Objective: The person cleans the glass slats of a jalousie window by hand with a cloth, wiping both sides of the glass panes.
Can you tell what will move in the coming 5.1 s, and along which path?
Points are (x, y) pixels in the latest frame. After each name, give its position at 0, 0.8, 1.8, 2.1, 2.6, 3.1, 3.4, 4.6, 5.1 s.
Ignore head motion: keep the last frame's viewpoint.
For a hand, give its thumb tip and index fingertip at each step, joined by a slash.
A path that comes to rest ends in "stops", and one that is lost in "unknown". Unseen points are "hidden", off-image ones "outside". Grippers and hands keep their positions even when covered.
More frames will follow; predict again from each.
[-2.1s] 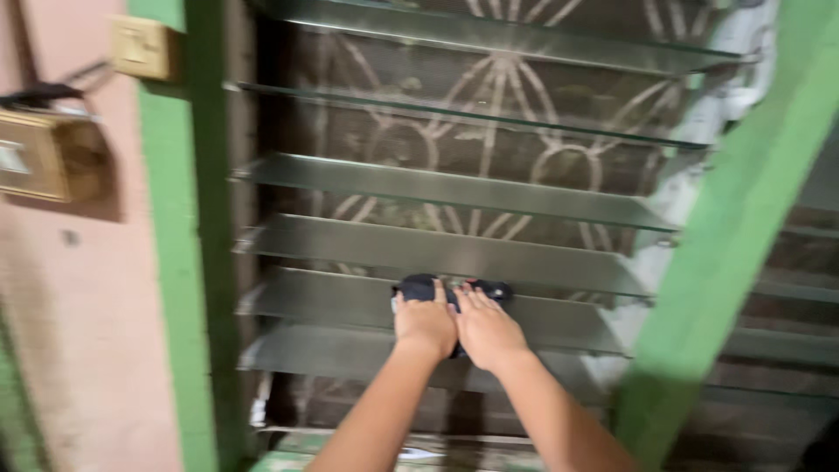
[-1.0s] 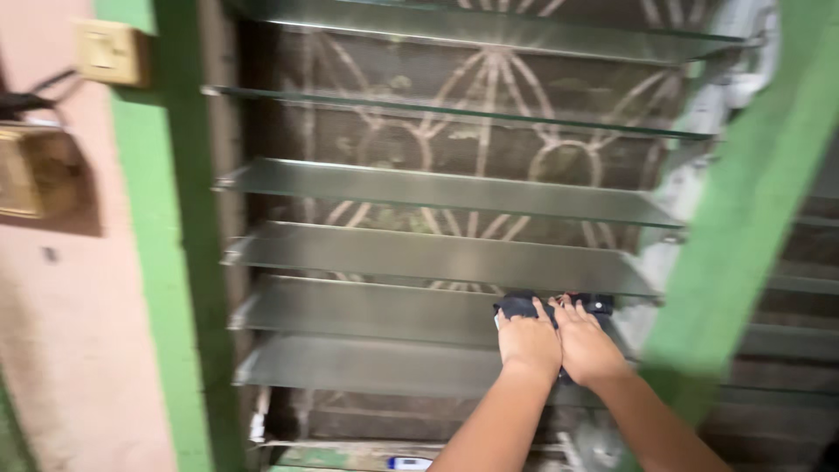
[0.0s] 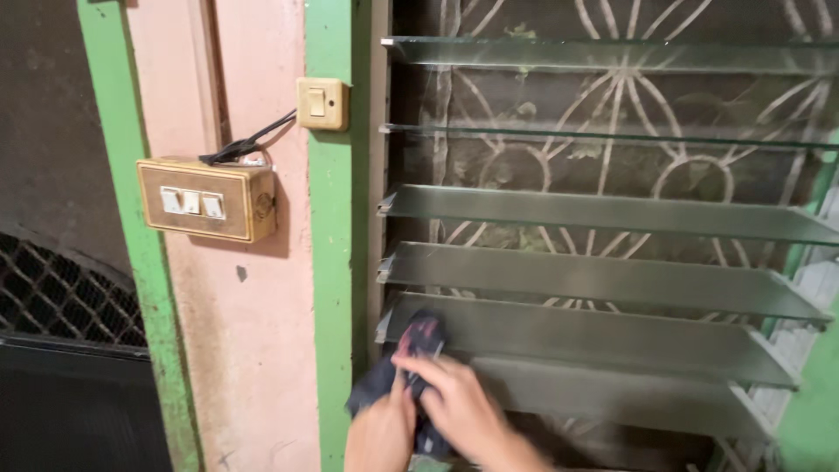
dark navy patterned cloth: (402, 371) (426, 374) (631, 358) (588, 362) (478, 348) (696, 379) (478, 333) (786, 411) (732, 347)
left hand: (406, 393)/(397, 363) (382, 366)/(399, 340) (577, 350)/(597, 329) (536, 356)/(557, 333) (438, 347)/(454, 326) (632, 362)/(657, 341) (435, 335)/(452, 314) (774, 409)/(760, 362) (745, 391)/(777, 344)
right hand: (437, 384)/(415, 354) (466, 361)/(447, 346) (655, 362)/(647, 340) (628, 358)/(616, 339) (516, 334)/(507, 319) (722, 391)/(706, 375) (513, 334)/(500, 319) (781, 409)/(792, 380) (721, 380)/(709, 373)

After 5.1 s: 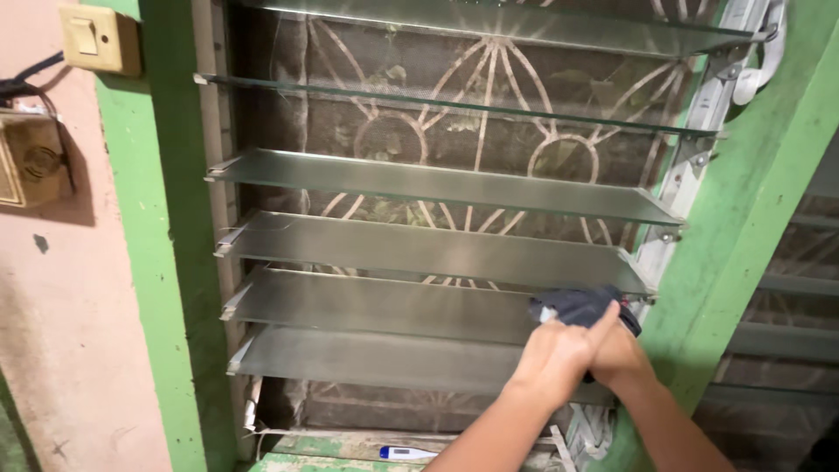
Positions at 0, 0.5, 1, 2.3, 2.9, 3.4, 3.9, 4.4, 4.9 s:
dark navy patterned cloth: (583, 312) (553, 305) (304, 277) (574, 311) (304, 285) (273, 338) (282, 334) (459, 349) (535, 361)
left hand: (581, 352)/(609, 308) (551, 332)/(542, 285) (302, 296)/(299, 263) (567, 332)/(559, 292) (298, 297)/(294, 268) (263, 377)/(262, 322) (280, 356)/(281, 330) (462, 365)/(453, 340) (533, 382)/(523, 349)
right hand: (578, 342)/(570, 335) (559, 320)/(564, 288) (316, 288)/(317, 262) (577, 334)/(577, 295) (311, 294)/(316, 271) (292, 363)/(270, 321) (294, 344)/(293, 322) (467, 363)/(473, 342) (537, 374)/(539, 345)

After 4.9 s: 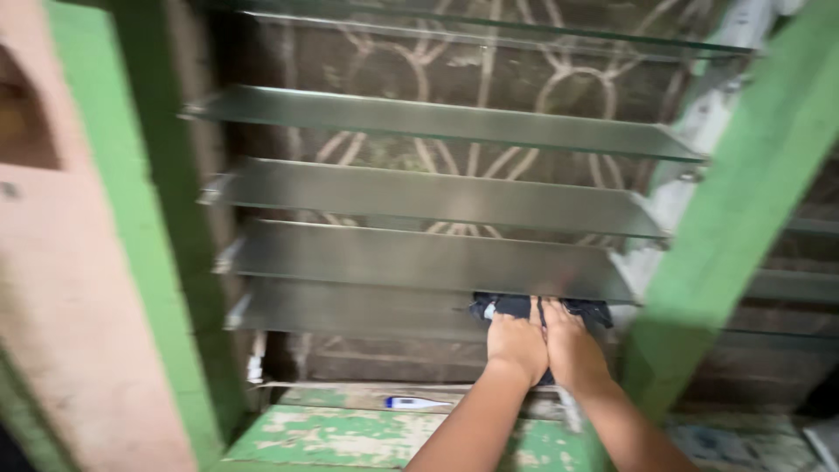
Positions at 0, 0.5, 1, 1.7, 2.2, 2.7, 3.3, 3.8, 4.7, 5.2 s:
dark navy patterned cloth: (540, 313) (301, 294) (276, 317) (297, 306) (323, 313) (322, 297) (418, 313) (478, 326) (556, 308) (546, 328)
left hand: (538, 334)/(528, 302) (316, 305)/(308, 277) (283, 345)/(264, 305) (295, 316)/(288, 292) (321, 321)/(316, 293) (323, 288)/(312, 268) (405, 310)/(393, 279) (497, 348)/(480, 310) (584, 332)/(568, 321) (530, 343)/(531, 300)
right hand: (542, 326)/(544, 298) (320, 300)/(326, 280) (299, 334)/(284, 301) (312, 307)/(305, 284) (349, 316)/(352, 295) (328, 300)/(329, 276) (445, 309)/(450, 284) (510, 339)/(498, 309) (580, 305)/(577, 274) (595, 335)/(571, 300)

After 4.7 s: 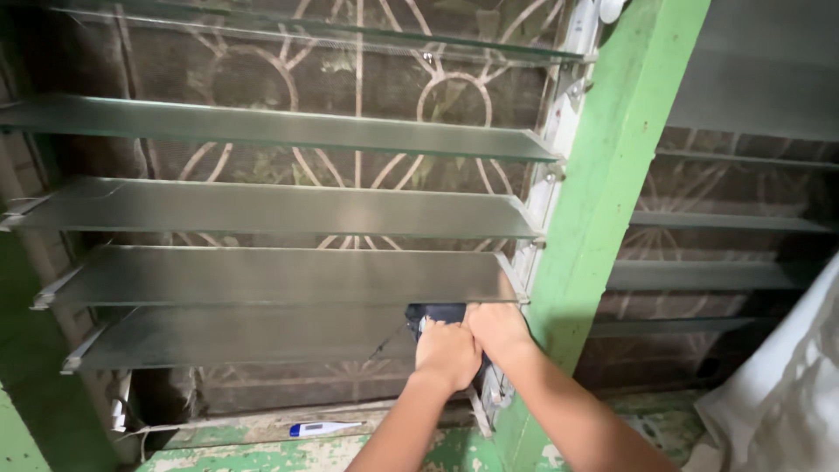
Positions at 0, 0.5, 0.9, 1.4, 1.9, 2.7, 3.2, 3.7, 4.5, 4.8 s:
dark navy patterned cloth: (452, 320) (437, 342) (469, 336) (482, 341) (346, 331) (294, 340) (457, 335) (321, 404) (181, 352) (334, 351)
left hand: (477, 342)/(464, 332) (421, 359)/(423, 314) (469, 340)/(477, 319) (483, 326)/(470, 303) (333, 334)/(325, 304) (287, 339)/(278, 308) (456, 342)/(454, 312) (269, 390)/(292, 376) (125, 359)/(147, 329) (278, 339)/(300, 320)
right hand: (476, 314)/(472, 283) (483, 345)/(460, 312) (486, 343)/(486, 320) (504, 354)/(494, 334) (356, 338)/(361, 306) (303, 344)/(309, 307) (468, 341)/(463, 313) (362, 379)/(351, 359) (230, 335)/(213, 318) (384, 343)/(372, 323)

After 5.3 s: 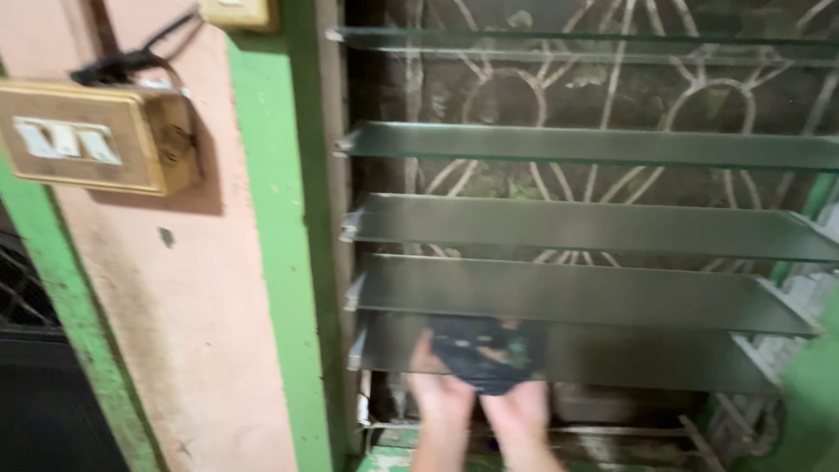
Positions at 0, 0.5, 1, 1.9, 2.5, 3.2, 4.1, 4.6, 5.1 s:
dark navy patterned cloth: (485, 353) (413, 373) (459, 357) (485, 376) (405, 370) (377, 410) (407, 352) (564, 358) (434, 378)
left hand: (429, 336)/(446, 322) (360, 388)/(381, 358) (420, 350)/(432, 334) (402, 375)/(423, 349) (358, 384)/(367, 364) (341, 416)/(351, 396) (378, 353)/(385, 341) (505, 347)/(504, 330) (408, 370)/(417, 354)
right hand: (528, 347)/(518, 330) (452, 372)/(435, 343) (486, 343)/(480, 320) (546, 378)/(534, 346) (448, 344)/(434, 332) (437, 372)/(413, 352) (440, 352)/(431, 333) (601, 359)/(593, 336) (481, 373)/(460, 355)

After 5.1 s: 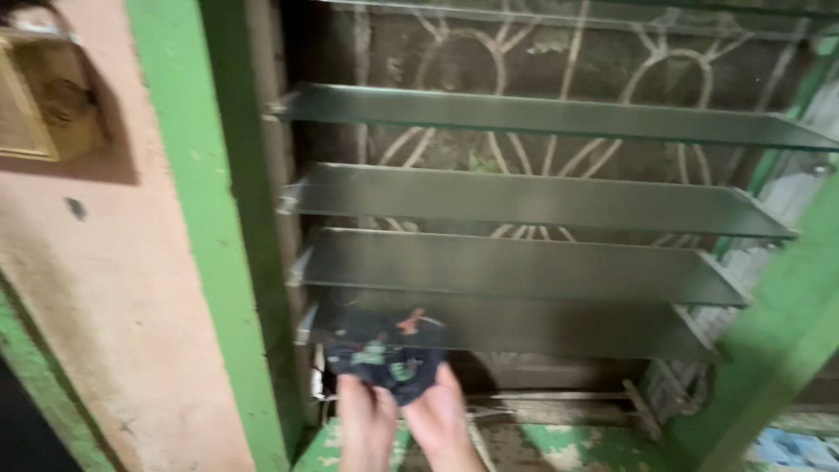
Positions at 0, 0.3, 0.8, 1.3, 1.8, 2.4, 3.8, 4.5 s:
dark navy patterned cloth: (387, 353) (603, 354) (453, 335) (642, 336) (647, 337) (640, 317) (476, 315) (402, 422)
left hand: (361, 345)/(371, 329) (558, 346)/(570, 331) (435, 334)/(439, 320) (616, 329)/(624, 320) (630, 336)/(635, 329) (654, 351)/(645, 338) (470, 346)/(463, 330) (376, 456)/(380, 445)
right hand: (434, 347)/(414, 330) (637, 366)/(625, 339) (504, 326)/(489, 310) (674, 361)/(672, 330) (655, 362)/(663, 330) (669, 333)/(658, 306) (494, 344)/(488, 323) (434, 447)/(405, 411)

